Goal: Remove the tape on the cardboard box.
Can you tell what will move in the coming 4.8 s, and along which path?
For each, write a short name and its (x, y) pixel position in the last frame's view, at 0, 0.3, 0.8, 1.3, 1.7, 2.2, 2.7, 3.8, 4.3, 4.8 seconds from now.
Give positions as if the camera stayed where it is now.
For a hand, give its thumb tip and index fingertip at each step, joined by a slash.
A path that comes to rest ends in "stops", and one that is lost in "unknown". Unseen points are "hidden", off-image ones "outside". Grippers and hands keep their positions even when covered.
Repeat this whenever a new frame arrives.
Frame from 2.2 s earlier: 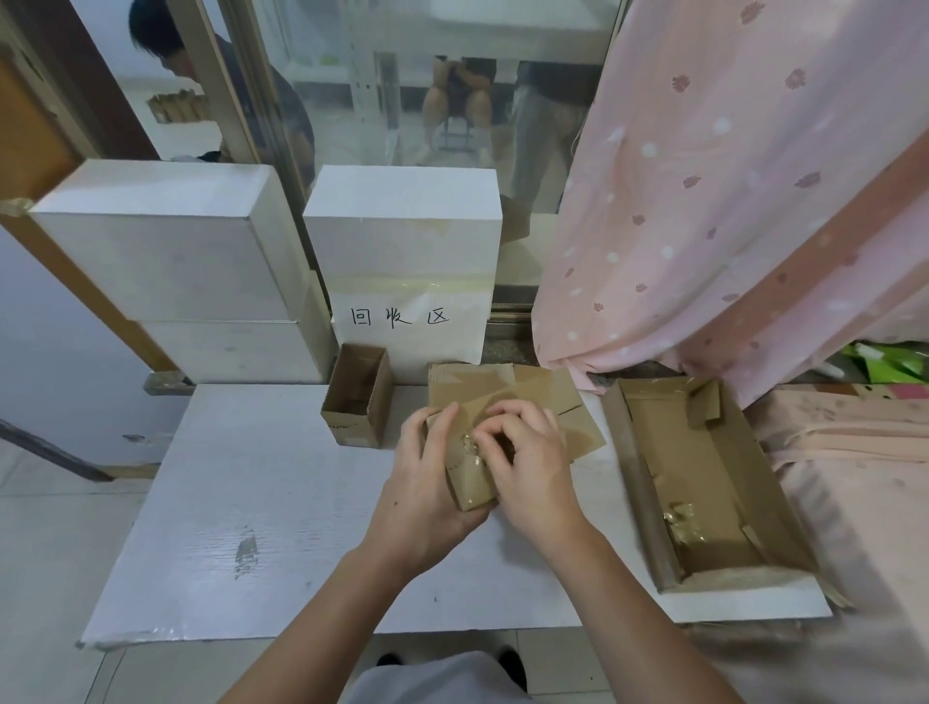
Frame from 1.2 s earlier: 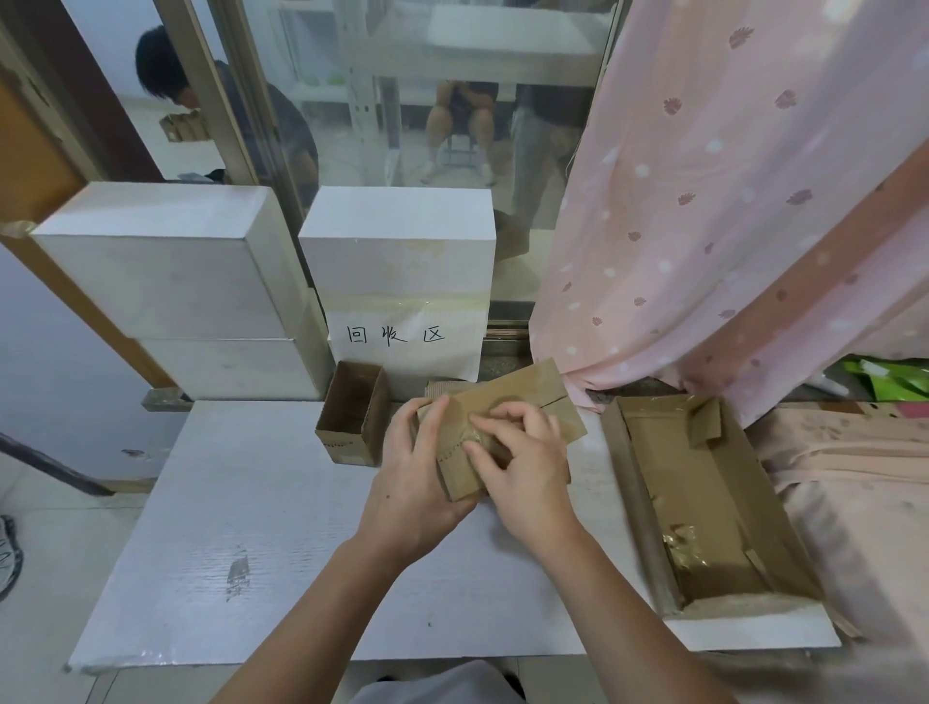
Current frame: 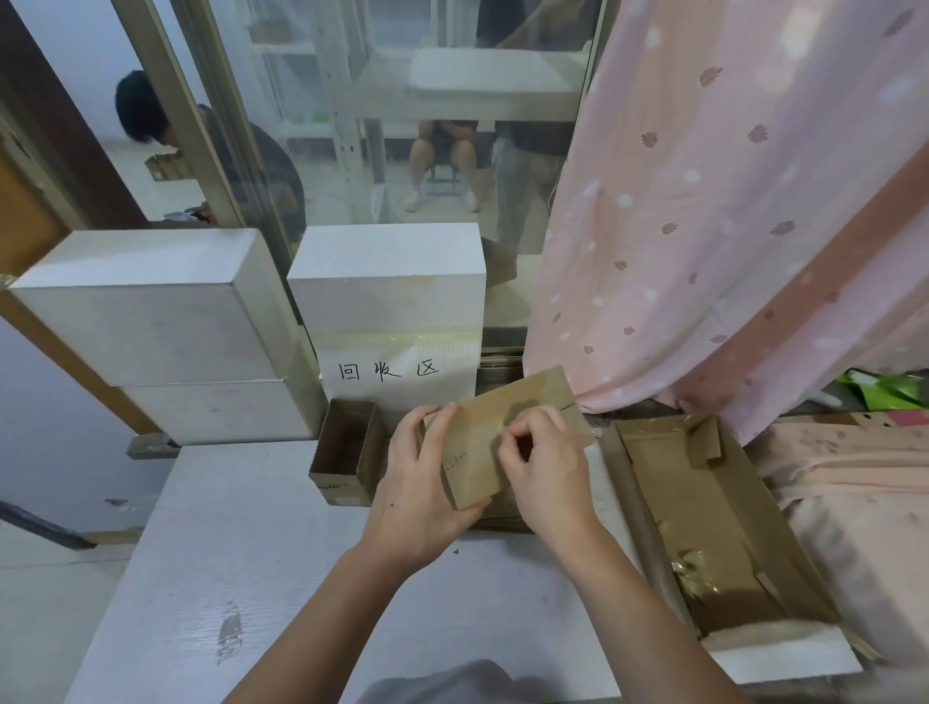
larger brown cardboard box: (496, 434) (504, 431) (491, 440) (483, 452) (487, 462) (487, 468) (484, 463) (476, 457) stops
strip of clear packing tape: (504, 433) (504, 428) (502, 426) (481, 447) (507, 437) (518, 441) (505, 443) (513, 433) (547, 427) (519, 439)
left hand: (488, 501)/(451, 403) (496, 501)/(451, 403) (489, 510)/(436, 412) (475, 530)/(434, 426) (481, 542)/(444, 438) (486, 544)/(455, 437) (484, 540)/(449, 430) (466, 532)/(426, 431) (464, 540)/(427, 436) (460, 540)/(426, 435)
right hand: (505, 436)/(512, 444) (508, 437)/(508, 441) (509, 432)/(513, 445) (487, 452)/(478, 448) (508, 445)/(515, 457) (523, 451)/(530, 454) (521, 447)/(514, 438) (524, 448)/(522, 426) (561, 435)/(555, 425) (517, 447)/(520, 435)

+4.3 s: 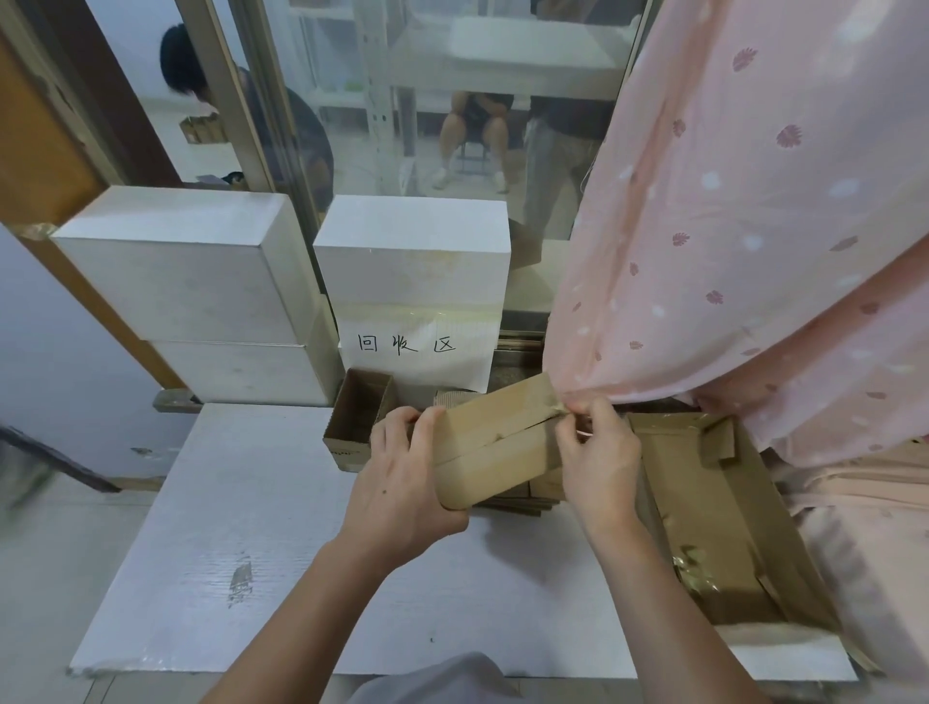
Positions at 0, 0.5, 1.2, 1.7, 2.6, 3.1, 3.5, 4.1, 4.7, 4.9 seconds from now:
larger brown cardboard box: (491, 440) (487, 442) (481, 448) (470, 451) (404, 508) (410, 505) (412, 491) (444, 492) (515, 462) (545, 460)
strip of clear packing tape: (560, 411) (531, 420) (531, 417) (510, 426) (473, 460) (487, 464) (483, 452) (511, 458) (583, 447) (611, 446)
left hand: (469, 513)/(441, 410) (465, 513)/(440, 409) (463, 521)/(427, 428) (507, 495)/(449, 409) (489, 496)/(455, 425) (491, 534)/(454, 439) (501, 511)/(456, 416) (520, 517)/(480, 415) (578, 505)/(550, 405) (600, 507)/(580, 407)
right hand: (574, 420)/(569, 409) (529, 429)/(532, 417) (527, 429)/(532, 412) (511, 436)/(513, 435) (473, 473)/(470, 462) (491, 459)/(502, 470) (484, 461)/(476, 450) (521, 462)/(506, 447) (583, 450)/(591, 456) (617, 450)/(618, 456)

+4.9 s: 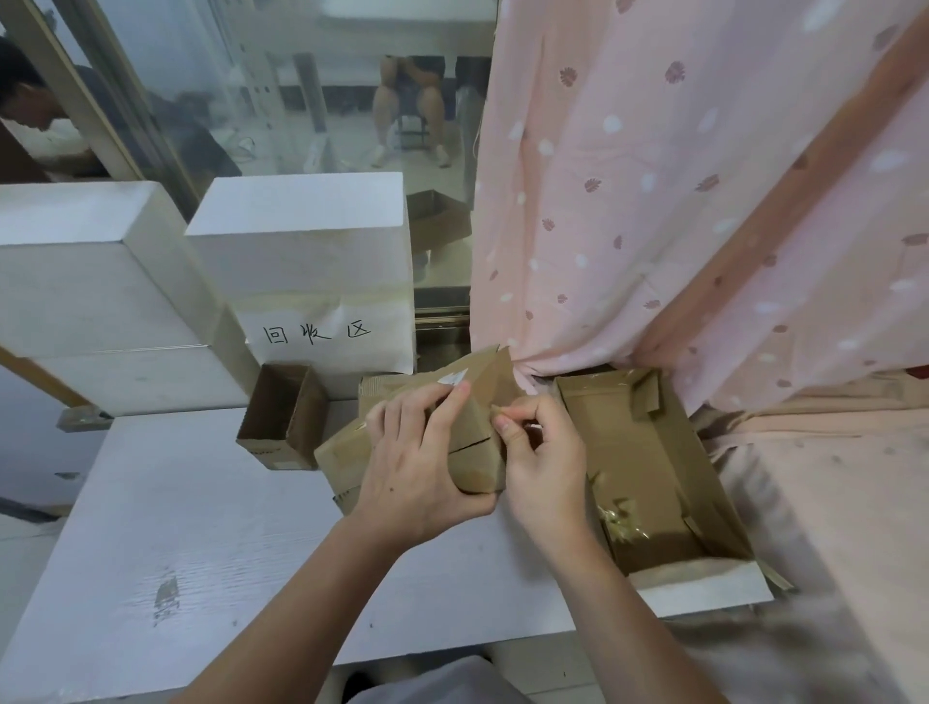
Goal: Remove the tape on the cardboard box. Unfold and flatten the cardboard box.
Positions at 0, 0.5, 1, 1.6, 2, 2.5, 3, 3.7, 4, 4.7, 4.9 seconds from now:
larger brown cardboard box: (430, 435) (458, 426) (440, 438) (458, 471) (481, 486) (465, 489) (438, 494) (402, 467) (394, 473) (398, 461) (393, 469)
strip of clear packing tape: (495, 414) (497, 424) (502, 417) (577, 458) (641, 514) hidden hidden hidden hidden hidden hidden
left hand: (492, 476)/(459, 378) (507, 474)/(459, 382) (501, 486)/(461, 393) (533, 505)/(506, 405) (561, 530)/(541, 429) (541, 537)/(521, 434) (516, 541)/(490, 438) (336, 442)/(328, 424) (346, 490)/(349, 424) (355, 527)/(320, 405) (348, 522)/(322, 419)
right hand: (503, 417)/(500, 423) (501, 431)/(500, 406) (506, 421)/(509, 424) (574, 467)/(582, 462) (642, 524)/(645, 525) (571, 510)/(572, 447) (496, 539)/(484, 443) (465, 436)/(461, 412) (452, 485)/(462, 414) (442, 525)/(474, 399) (434, 532)/(474, 428)

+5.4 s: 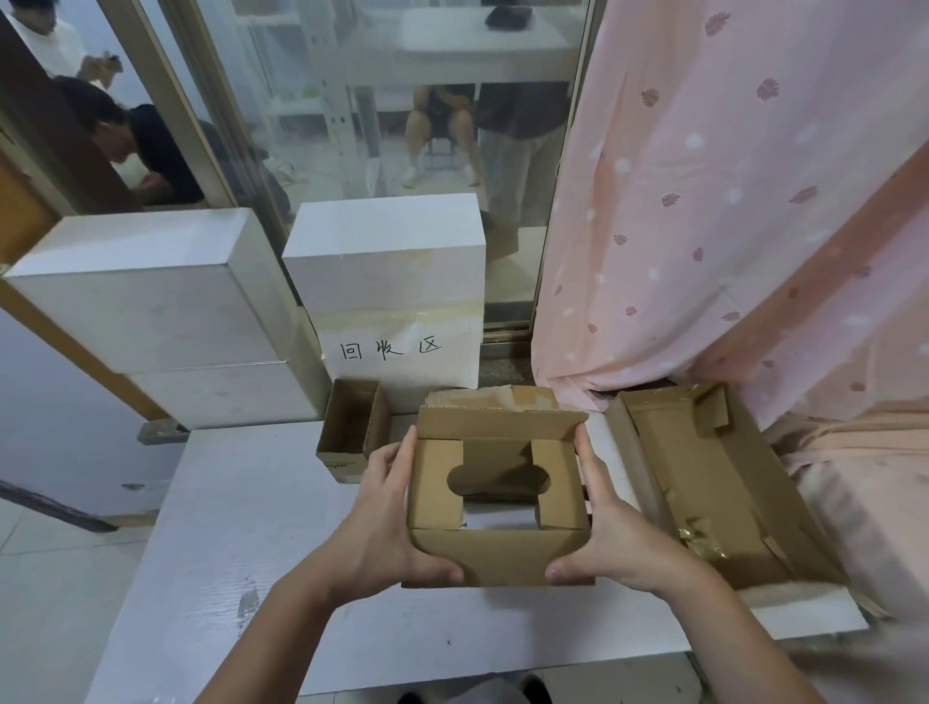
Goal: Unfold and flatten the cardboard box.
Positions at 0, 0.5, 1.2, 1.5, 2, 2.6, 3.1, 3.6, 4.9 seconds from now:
larger brown cardboard box: (499, 496) (513, 493) (516, 490) (516, 498) (521, 494) (524, 485) (511, 491) (506, 498) (466, 485)
left hand: (468, 580)/(409, 418) (489, 586)/(428, 410) (499, 515)/(438, 417) (480, 520)/(441, 429) (458, 510)/(445, 439) (491, 582)/(455, 445) (456, 507)/(446, 439) (452, 493)/(424, 433) (389, 472)/(396, 410)
right hand: (543, 577)/(585, 424) (528, 545)/(595, 420) (542, 501)/(598, 417) (568, 502)/(594, 428) (609, 488)/(609, 420) (608, 477)/(595, 432) (607, 467)/(604, 446) (553, 509)/(605, 433) (515, 501)/(544, 444)

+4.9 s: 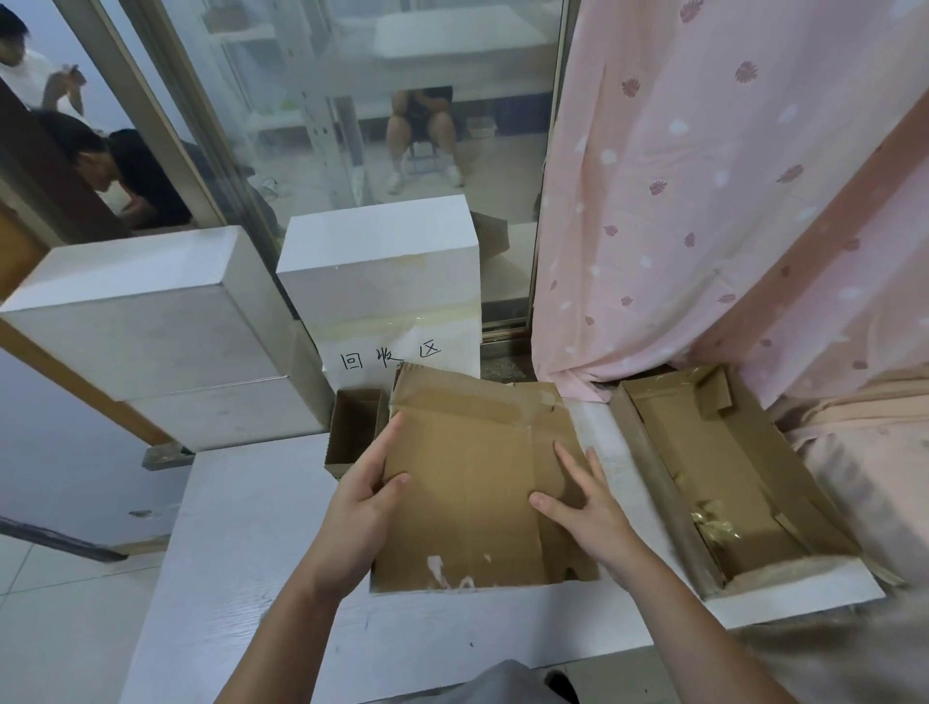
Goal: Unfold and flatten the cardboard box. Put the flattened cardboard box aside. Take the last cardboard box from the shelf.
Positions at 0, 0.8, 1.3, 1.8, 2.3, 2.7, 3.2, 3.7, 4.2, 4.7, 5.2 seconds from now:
larger brown cardboard box: (479, 486) (527, 521) (505, 453) (503, 467) (505, 469) (503, 459) (500, 445) (539, 419) stops
small narrow cardboard box: (354, 428) (354, 428) (354, 428) (354, 428) (354, 428) (354, 428) (354, 428) (354, 428) (350, 445) (324, 457) (382, 409)
left hand: (401, 479)/(403, 417) (473, 515)/(432, 431) (461, 438)/(427, 400) (471, 452)/(433, 413) (480, 468)/(435, 414) (482, 453)/(459, 424) (420, 447)/(409, 419) (311, 492)/(300, 452) (329, 487)/(325, 456) (299, 474)/(288, 432) (371, 462)/(329, 385)
right hand: (528, 498)/(553, 440) (573, 525)/(587, 443) (543, 440)/(552, 386) (543, 448)/(551, 397) (545, 452)/(550, 401) (547, 452)/(516, 432) (491, 434)/(477, 416) (361, 489)/(378, 446) (340, 498)/(366, 442) (318, 537)/(331, 418) (369, 475)/(402, 373)

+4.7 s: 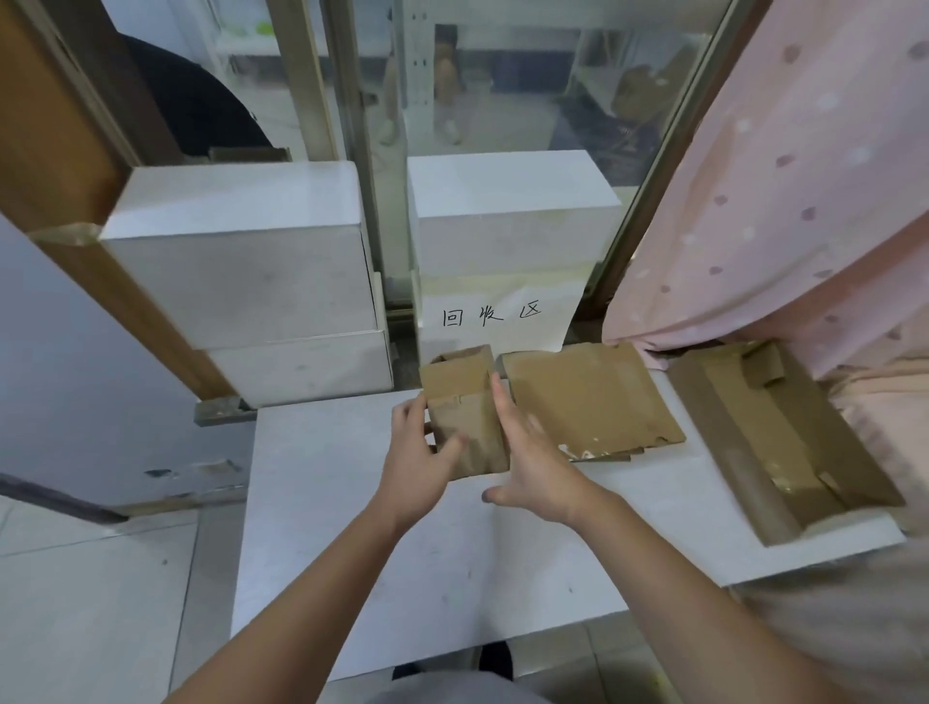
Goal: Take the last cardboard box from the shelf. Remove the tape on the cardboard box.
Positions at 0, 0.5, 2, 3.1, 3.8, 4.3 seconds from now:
small narrow cardboard box: (464, 414) (546, 366) (641, 420) (644, 427) (649, 425) (645, 416)
left hand: (460, 430)/(449, 387) (582, 417)/(526, 339) (675, 428)/(641, 349) (697, 446)/(631, 347) (709, 449)/(644, 344) (706, 445)/(648, 329)
right hand: (481, 491)/(501, 373) (563, 430)/(588, 330) (689, 415)/(677, 346) (659, 435)/(665, 376) (654, 413)/(660, 377) (652, 439)/(655, 348)

